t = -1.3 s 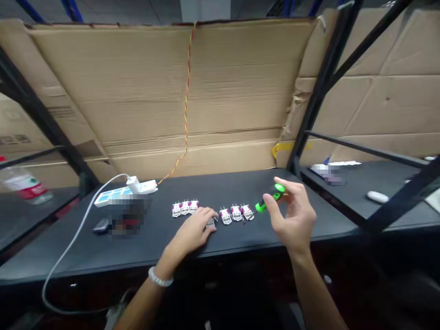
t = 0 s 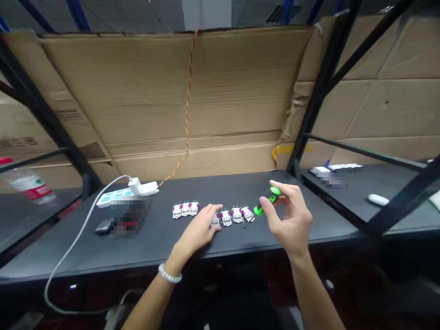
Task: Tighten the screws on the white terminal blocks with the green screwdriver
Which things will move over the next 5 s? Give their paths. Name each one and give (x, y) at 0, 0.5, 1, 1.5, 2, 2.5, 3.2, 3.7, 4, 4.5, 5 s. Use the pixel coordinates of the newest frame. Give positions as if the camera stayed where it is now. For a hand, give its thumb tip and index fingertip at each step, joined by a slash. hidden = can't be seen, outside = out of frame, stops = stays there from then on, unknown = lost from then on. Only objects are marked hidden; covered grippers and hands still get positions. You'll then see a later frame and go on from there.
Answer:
green and black screwdriver: (265, 204) (265, 204) (247, 213) (233, 215) (233, 216) (229, 221) stops
white and purple terminal block: (194, 209) (198, 220) (202, 233) (212, 240) stops
left hand: (217, 226)/(224, 208) (206, 215)/(210, 200) (206, 240)/(210, 224) (219, 255)/(221, 233) stops
right hand: (262, 198)/(269, 184) (263, 198)/(270, 184) (246, 212)/(250, 192) (232, 213)/(235, 195) (232, 215)/(235, 196) (226, 220)/(229, 203) stops

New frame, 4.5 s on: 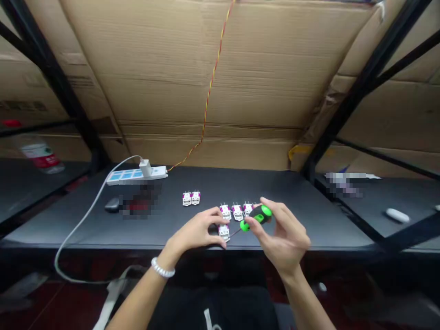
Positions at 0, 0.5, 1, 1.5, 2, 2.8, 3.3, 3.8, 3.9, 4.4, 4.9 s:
green and black screwdriver: (253, 218) (253, 219) (253, 218) (252, 217) (247, 215) (240, 211) (240, 210) (241, 209) (241, 208) (242, 215) (241, 210)
right hand: (247, 215)/(256, 200) (247, 215)/(257, 200) (244, 217)/(259, 198) (243, 212)/(257, 199) (249, 216)/(245, 196) (245, 208)/(240, 185) (243, 207)/(238, 190) (239, 205)/(240, 191) (243, 206)/(243, 183) (252, 212)/(240, 191) (239, 204)/(238, 188)

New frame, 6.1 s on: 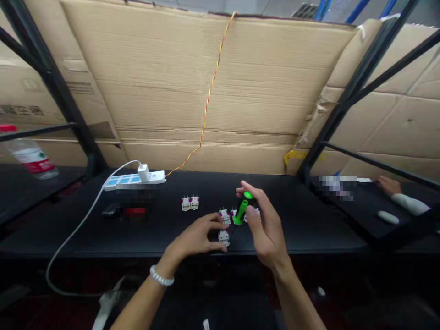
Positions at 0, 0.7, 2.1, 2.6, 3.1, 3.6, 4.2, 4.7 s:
green and black screwdriver: (241, 211) (242, 212) (275, 213) (277, 214) (281, 213) (287, 213) (270, 224) (282, 238)
white and purple terminal block: (223, 237) (224, 237) (225, 239) (220, 234) stops
left hand: (230, 253)/(232, 232) (230, 252)/(232, 233) (231, 242)/(231, 249) (219, 232)/(217, 239) (218, 209)/(213, 217) (215, 208)/(214, 216) outside/(291, 247) outside/(299, 263)
right hand: (246, 207)/(239, 184) (245, 207)/(241, 183) (276, 208)/(281, 189) (276, 209)/(282, 189) (281, 209)/(288, 190) (285, 208)/(293, 189) (284, 223)/(290, 213) (304, 245)/(312, 233)

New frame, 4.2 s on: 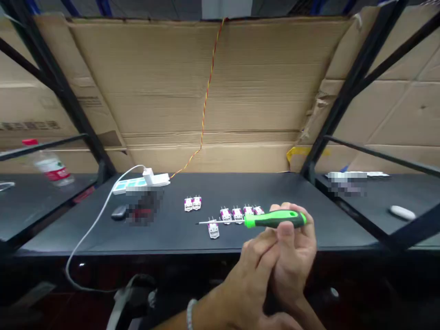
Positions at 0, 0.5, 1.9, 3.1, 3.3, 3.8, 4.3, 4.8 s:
green and black screwdriver: (265, 220) (273, 232) (242, 213) (243, 214) (242, 217) (226, 215) (224, 213) (224, 208)
left hand: outside/(285, 242) (318, 326)/(295, 258) (216, 236)/(225, 232) stops
right hand: (277, 218)/(285, 209) (294, 239)/(303, 228) (243, 212)/(247, 194) (242, 215)/(249, 197) (240, 217)/(246, 200) (223, 213)/(221, 197) (223, 208)/(218, 194) (231, 205)/(215, 184)

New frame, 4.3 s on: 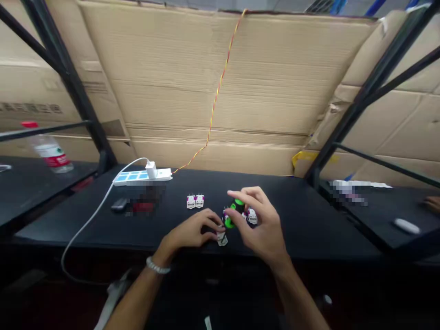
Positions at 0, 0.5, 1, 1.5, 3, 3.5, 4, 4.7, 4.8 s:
right hand: (232, 209)/(228, 195) (241, 207)/(227, 184) (232, 212)/(223, 194) (229, 209)/(223, 195) (239, 212)/(227, 196) (231, 212)/(227, 188) (229, 211)/(230, 193) (239, 210)/(238, 187) (240, 209)/(241, 187)

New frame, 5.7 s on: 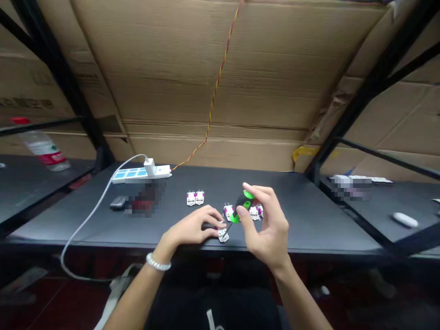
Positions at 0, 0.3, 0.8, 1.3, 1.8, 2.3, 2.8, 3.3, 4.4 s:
green and black screwdriver: (240, 209) (242, 209) (240, 209) (231, 216) (235, 212) stops
right hand: (241, 208)/(242, 186) (243, 209)/(244, 186) (241, 209)/(241, 187) (237, 217)/(229, 197) (242, 216)/(241, 194) (242, 217)/(240, 195) (244, 215)/(242, 193) stops

